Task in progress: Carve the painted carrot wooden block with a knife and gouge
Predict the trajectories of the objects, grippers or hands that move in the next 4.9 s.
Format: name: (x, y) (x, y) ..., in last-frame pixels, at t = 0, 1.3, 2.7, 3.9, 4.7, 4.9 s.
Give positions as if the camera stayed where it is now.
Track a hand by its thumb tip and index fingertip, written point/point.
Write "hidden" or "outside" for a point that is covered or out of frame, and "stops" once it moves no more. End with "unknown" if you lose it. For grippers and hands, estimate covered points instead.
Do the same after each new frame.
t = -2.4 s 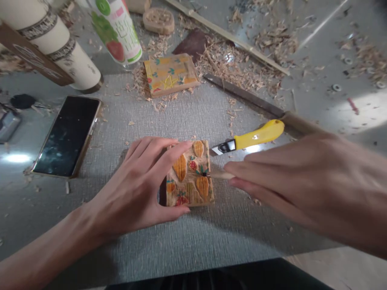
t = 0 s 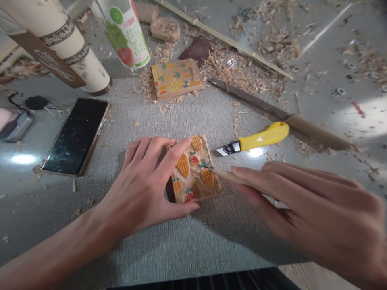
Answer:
wooden block painted with carrots: (193, 169) (190, 165) (191, 160) (197, 158) stops
small wooden-handled carving gouge: (229, 176) (252, 134) (249, 130) hidden hidden hidden
yellow utility knife: (255, 140) (255, 140) (255, 140) (311, 125) (291, 137) (291, 137)
left hand: (193, 198)/(191, 140) (180, 189)/(196, 169) (186, 189)/(196, 166) (195, 181)/(188, 131) (179, 178)/(187, 145) (180, 179)/(188, 138)
right hand: (249, 180)/(235, 180) (266, 136)/(264, 138) (265, 137)/(260, 133) unknown

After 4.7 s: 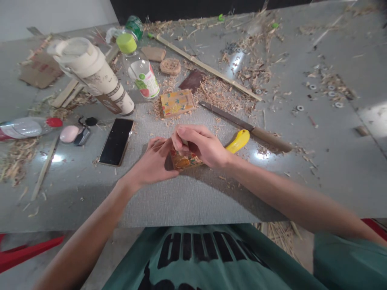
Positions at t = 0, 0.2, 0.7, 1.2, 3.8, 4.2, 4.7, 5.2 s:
small wooden-handled carving gouge: (184, 142) (185, 141) (190, 133) (189, 136) hidden hidden (205, 143) (211, 163)
left hand: (177, 169)/(182, 148) (178, 169)/(182, 144) (179, 168)/(186, 141) (178, 167)/(184, 142) (207, 133)/(212, 137) (182, 167)/(186, 142) (184, 167)/(185, 146) (186, 169)/(184, 145)
right hand: (175, 128)/(184, 150) (176, 125)/(187, 149) (183, 122)/(192, 142) (181, 128)/(193, 141) unknown

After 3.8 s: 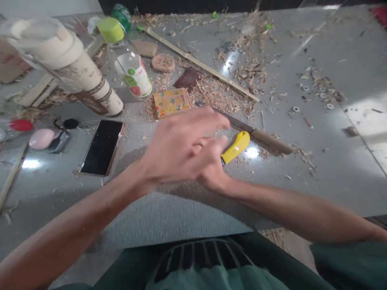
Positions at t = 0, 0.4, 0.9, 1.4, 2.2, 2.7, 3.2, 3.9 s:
small wooden-handled carving gouge: hidden hidden (207, 148) (212, 169) (210, 164) stops
yellow utility knife: (233, 151) (233, 151) (233, 151) (233, 151) (233, 144) (233, 145) (233, 145) (234, 140)
left hand: (212, 139)/(217, 143) (180, 175)/(184, 147) (182, 174)/(182, 150) (184, 176)/(181, 149) (180, 179)/(175, 147) stops

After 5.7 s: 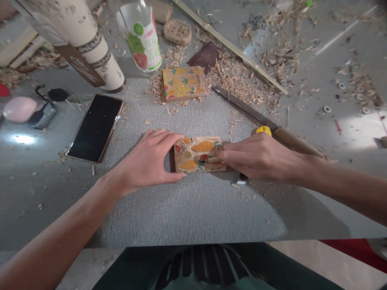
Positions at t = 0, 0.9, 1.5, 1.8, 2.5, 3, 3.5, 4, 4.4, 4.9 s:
wooden block painted with carrots: (198, 155) (199, 156) (197, 154) (195, 150) (191, 148) (191, 151) (192, 147) (191, 142) stops
small wooden-handled carving gouge: (221, 160) (233, 138) (248, 140) (249, 144) (237, 153) (226, 160) (226, 156) (227, 157) (223, 158) (222, 159)
left hand: (184, 172)/(186, 139) (181, 171)/(187, 139) (181, 172)/(183, 140) (179, 169)/(179, 141) (183, 168)/(173, 146) (180, 170)/(178, 140) (172, 161)/(173, 139) (182, 162)/(175, 133) (183, 163)/(178, 130) (188, 166)/(177, 130)
right hand: (225, 157)/(229, 165) (235, 141)/(234, 142) (247, 145)/(245, 141) (248, 148)/(249, 148) (240, 156)/(235, 157) (238, 161)/(226, 165) (235, 157)/(223, 160) (235, 160)/(226, 159) (229, 161)/(223, 160) (231, 161)/(227, 167)

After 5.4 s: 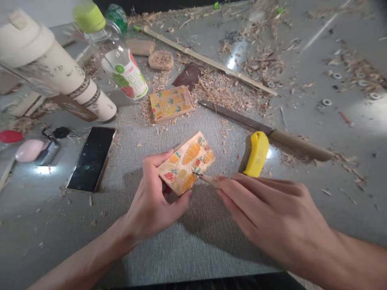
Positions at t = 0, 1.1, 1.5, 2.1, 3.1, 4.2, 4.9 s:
wooden block painted with carrots: (186, 164) (185, 162) (185, 163) (189, 163) (191, 165) stops
small wooden-handled carving gouge: (215, 184) (221, 180) (218, 182) (223, 182) (221, 183) (224, 188) (224, 180)
left hand: (187, 191)/(170, 156) (187, 186)/(170, 154) (186, 185)/(169, 154) (189, 188)/(175, 153) (186, 191)/(175, 155) (183, 191)/(181, 161) unknown
right hand: (231, 192)/(227, 202) (228, 181)/(221, 188) (224, 181)/(220, 188) (230, 182)/(224, 188) (229, 186)/(223, 190) (236, 195)/(238, 205) (234, 182)/(226, 185)

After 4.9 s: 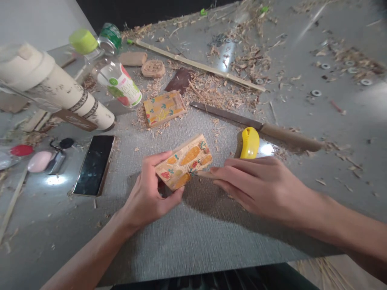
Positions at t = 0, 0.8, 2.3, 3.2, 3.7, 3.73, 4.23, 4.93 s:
small wooden-handled carving gouge: (214, 176) (217, 175) (210, 176) (212, 175) (214, 170) (213, 171) (220, 162) (217, 166)
right hand: (223, 177)/(217, 180) (224, 174)/(218, 180) (219, 178)/(213, 181) (219, 176)/(220, 185) (223, 170)/(222, 179) (222, 172)/(221, 180) (227, 164)/(225, 173) (227, 165)/(222, 171)

